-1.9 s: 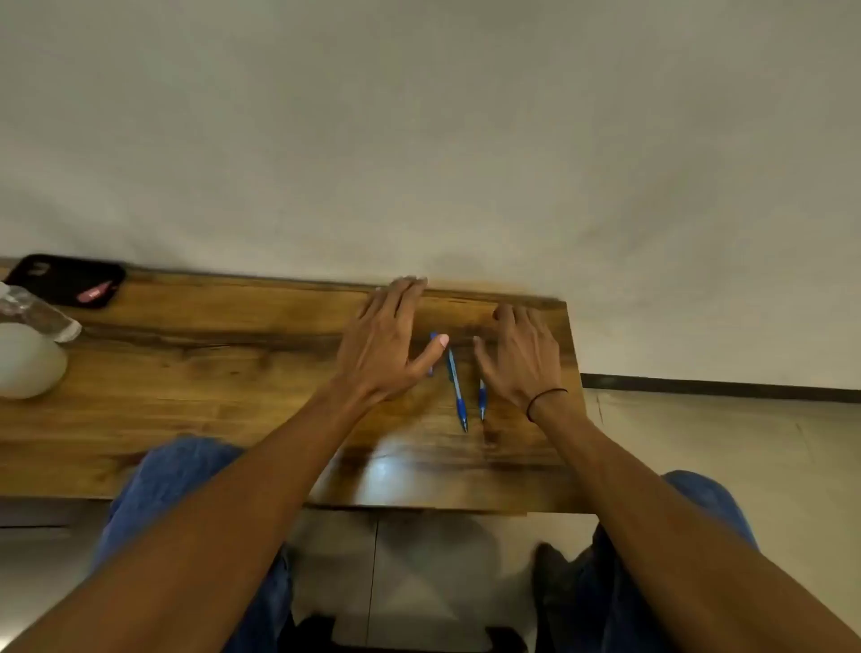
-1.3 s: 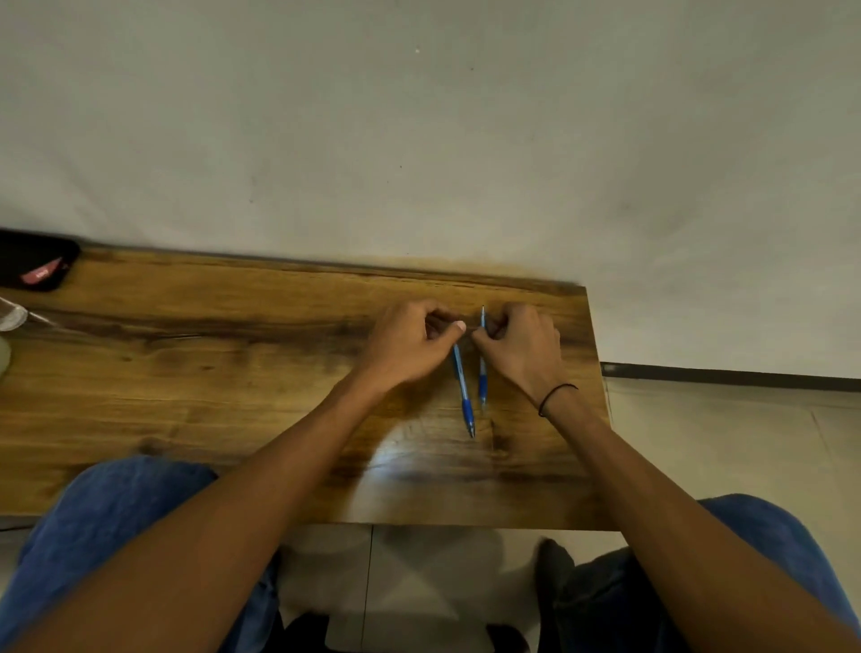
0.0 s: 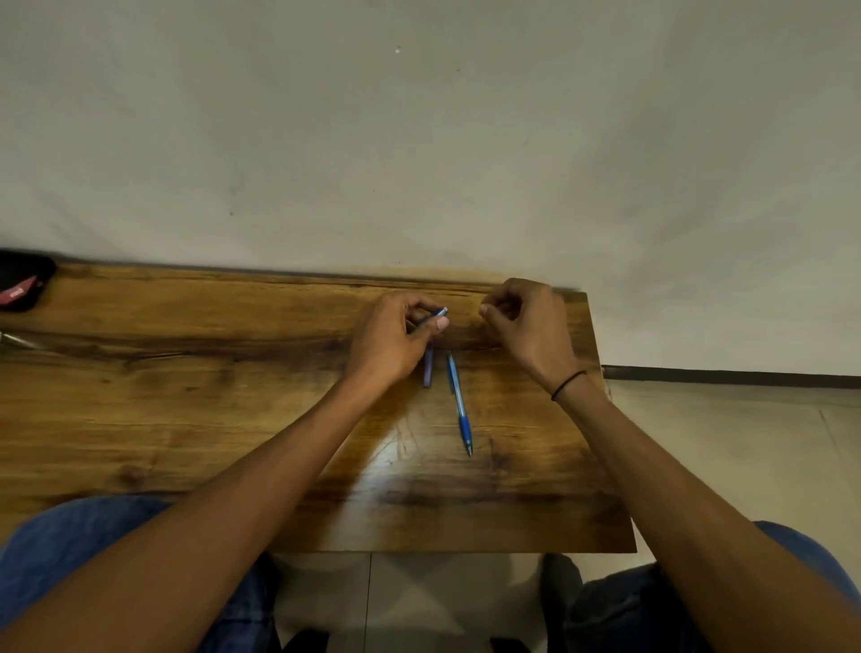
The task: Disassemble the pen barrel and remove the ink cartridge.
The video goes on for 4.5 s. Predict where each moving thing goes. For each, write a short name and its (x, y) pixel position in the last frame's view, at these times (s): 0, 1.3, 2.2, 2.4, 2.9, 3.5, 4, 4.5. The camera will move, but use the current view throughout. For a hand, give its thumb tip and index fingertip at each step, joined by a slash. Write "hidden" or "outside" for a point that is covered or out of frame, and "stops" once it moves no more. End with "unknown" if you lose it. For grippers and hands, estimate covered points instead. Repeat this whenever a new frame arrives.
blue mechanical pencil: (433, 319) (382, 384) (366, 384) stops
translucent pencil lead case: (429, 366) (429, 366) (442, 321) (444, 319) (448, 319) (458, 312) (417, 300) (412, 304)
left hand: (442, 316)/(442, 306) (411, 308)/(393, 306) (436, 299)/(438, 300) (436, 291)/(437, 291) (427, 313)/(423, 308) (404, 263)/(422, 284) (296, 254)/(411, 239) (306, 250)/(420, 245)
right hand: (485, 305)/(487, 307) (442, 334)/(454, 339) (435, 316)/(456, 328) (438, 312)/(457, 323) (440, 311)/(457, 320) (448, 303)/(461, 300) (424, 300)/(422, 297) (448, 304)/(412, 284)

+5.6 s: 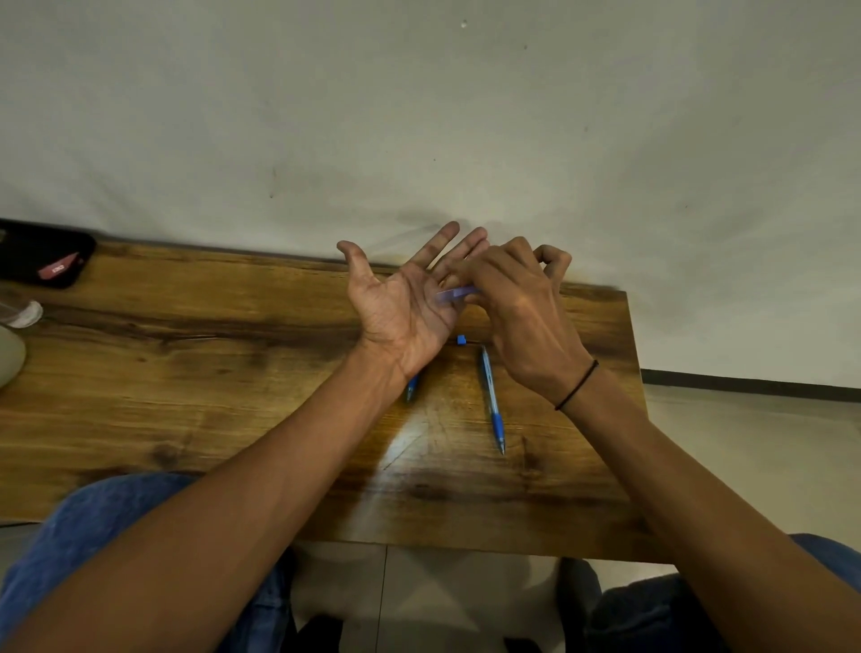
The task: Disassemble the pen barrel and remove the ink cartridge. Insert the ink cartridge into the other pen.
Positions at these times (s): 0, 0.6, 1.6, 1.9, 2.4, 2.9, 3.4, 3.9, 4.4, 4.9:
translucent pencil lead case: (457, 294) (455, 296) (511, 250) (511, 248) (510, 251) (503, 255) (504, 255) (521, 250) (524, 237) (462, 270)
left hand: (350, 234)/(461, 237) (348, 234)/(464, 233) (446, 260)/(455, 250) (453, 263)/(458, 249) (462, 269)/(463, 251) (477, 263)/(479, 253) (476, 260)/(479, 255) (457, 250)/(461, 249) (438, 241)/(443, 242) (443, 257)/(445, 263)
right hand: (497, 304)/(457, 279) (496, 304)/(456, 287) (540, 258)/(520, 222) (543, 258)/(523, 228) (547, 265)/(520, 230) (546, 274)/(511, 247) (541, 267)/(512, 246) (552, 262)/(528, 245) (525, 255)/(525, 237) (458, 280)/(470, 276)

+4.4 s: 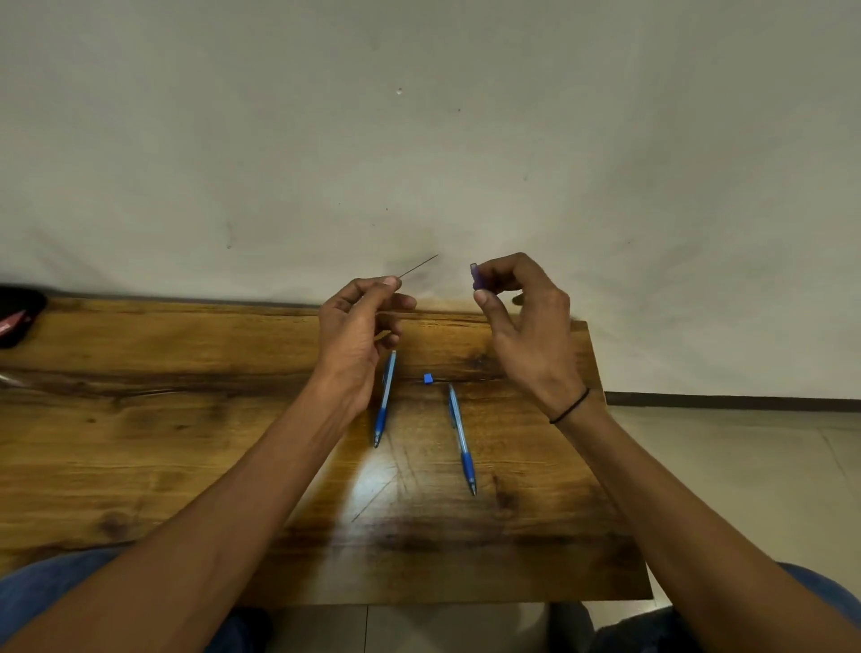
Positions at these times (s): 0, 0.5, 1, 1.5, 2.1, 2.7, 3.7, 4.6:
translucent pencil lead case: (478, 277) (418, 312) (397, 313) (395, 313) (397, 314) (408, 321) (402, 330) (400, 323)
small blue lead case cap: (428, 378) (428, 378) (428, 378) hidden hidden (424, 303) (424, 323) (413, 310)
left hand: (395, 284)/(401, 285) (402, 299)/(406, 304) (393, 284)/(392, 288) (390, 283)/(392, 286) (392, 285)/(394, 287) (387, 286)/(391, 289) (365, 282)/(367, 288) (380, 285)/(380, 286)
right hand: (480, 294)/(479, 277) (415, 322)/(427, 317) (417, 325)/(415, 318) (424, 373)/(420, 357) (426, 368)/(429, 369) (434, 297)/(430, 305) (430, 319)/(432, 326) (415, 326)/(413, 309)

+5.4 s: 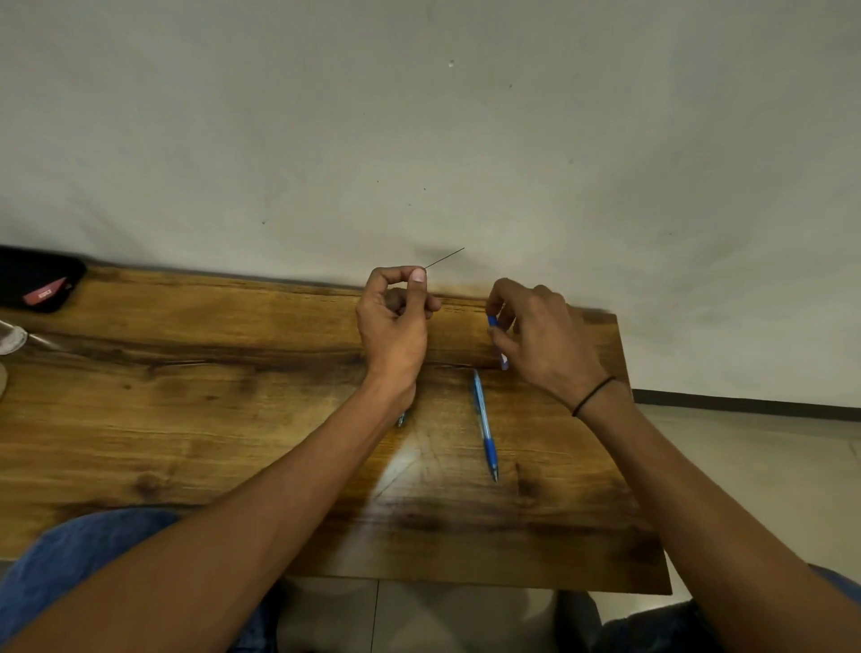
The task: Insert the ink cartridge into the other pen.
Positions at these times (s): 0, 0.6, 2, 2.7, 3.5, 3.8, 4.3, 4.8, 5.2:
blue mechanical pencil: (402, 420) (402, 420) (402, 420) (460, 335) (479, 312) stops
translucent pencil lead case: (499, 343) (477, 355) (498, 361) stops
small blue lead case cap: (492, 322) (470, 349) stops
left hand: (417, 273)/(419, 273) (427, 277)/(426, 278) (446, 299)/(434, 312) (469, 317)/(459, 312) (485, 303)/(474, 290) (487, 305)/(476, 293) (489, 307)/(477, 296) (487, 306)/(479, 292) (483, 301)/(473, 291)
right hand: (494, 327)/(492, 314) (480, 351)/(478, 345) (494, 283)/(492, 282) (503, 274)/(502, 276) (503, 252)/(503, 257) (503, 253)/(504, 257) (497, 261)/(494, 263) (503, 254)/(502, 258) (523, 345)/(515, 332)

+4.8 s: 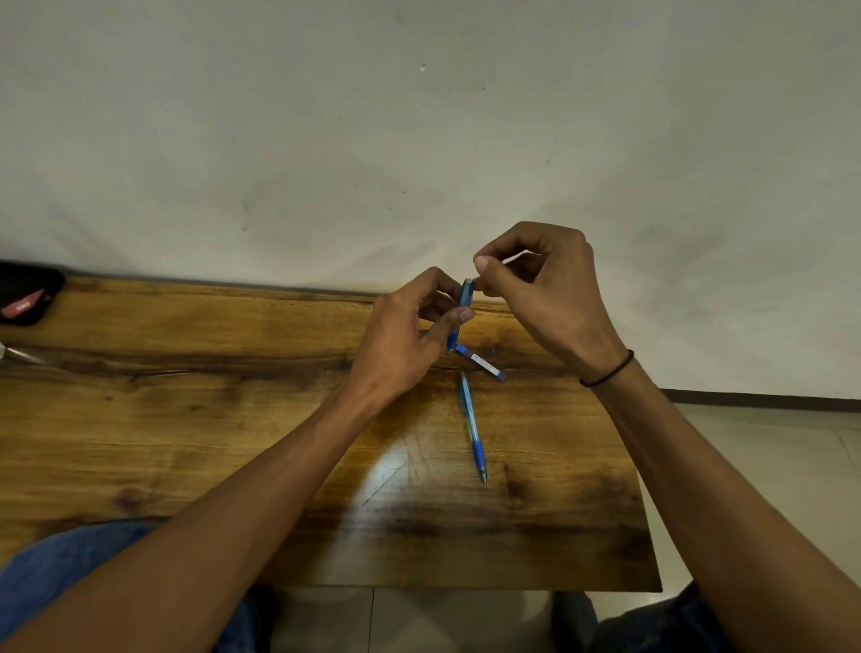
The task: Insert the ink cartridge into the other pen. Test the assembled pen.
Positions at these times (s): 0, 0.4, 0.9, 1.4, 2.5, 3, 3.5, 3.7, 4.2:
blue mechanical pencil: (460, 314) (458, 311) (457, 311) (465, 307) (467, 313) (459, 307) (500, 273) (529, 261) (546, 268)
left hand: (470, 308)/(461, 294) (465, 304)/(456, 294) (466, 305)/(456, 295) (471, 308)/(463, 299) (474, 313)/(463, 306) (469, 300)/(461, 294) (406, 240)/(422, 262) (400, 243)/(421, 265) (413, 250)/(431, 273)
right hand: (484, 256)/(483, 260) (509, 346)/(501, 333) (490, 328)/(485, 328) (487, 271)/(471, 271) (492, 284)/(476, 289) (475, 266)/(470, 258) (523, 211)/(501, 224) (570, 193)/(545, 220) (583, 193)/(571, 235)

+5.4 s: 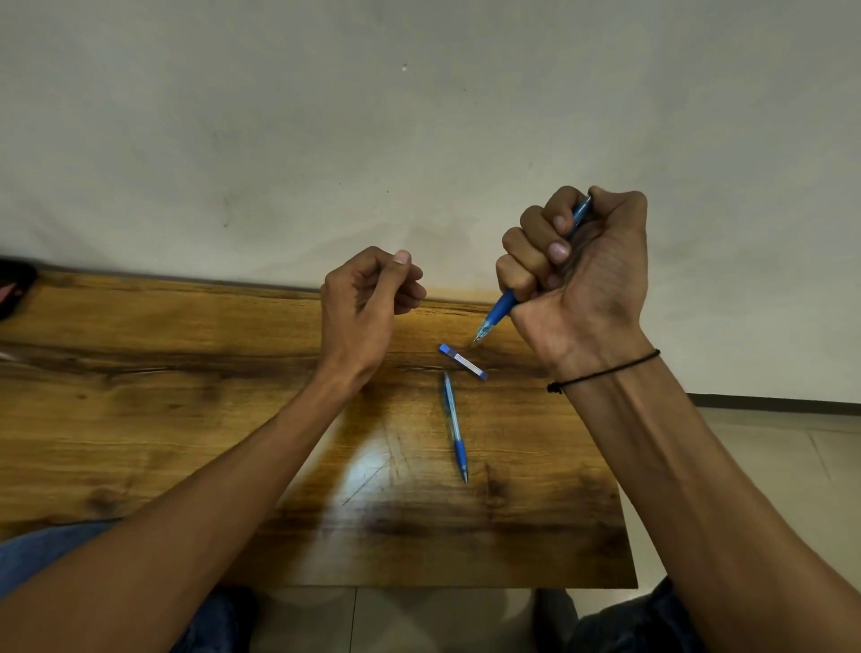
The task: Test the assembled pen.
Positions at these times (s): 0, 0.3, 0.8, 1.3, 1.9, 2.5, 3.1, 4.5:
blue mechanical pencil: (534, 268) (547, 254) (579, 214) (576, 176) (568, 203) (562, 195) (570, 192) (583, 208)
left hand: (398, 255)/(416, 276) (400, 250)/(420, 271) (407, 223)/(425, 250) (402, 224)/(423, 248) (403, 223)/(426, 247) (406, 221)/(427, 244) (406, 221)/(429, 244) (405, 229)/(425, 249)
right hand: (579, 198)/(570, 235) (594, 186)/(586, 221) (644, 130)/(632, 171) (644, 64)/(602, 124) (601, 89)/(581, 152) (592, 77)/(573, 146) (609, 71)/(585, 143) (642, 138)/(626, 164)

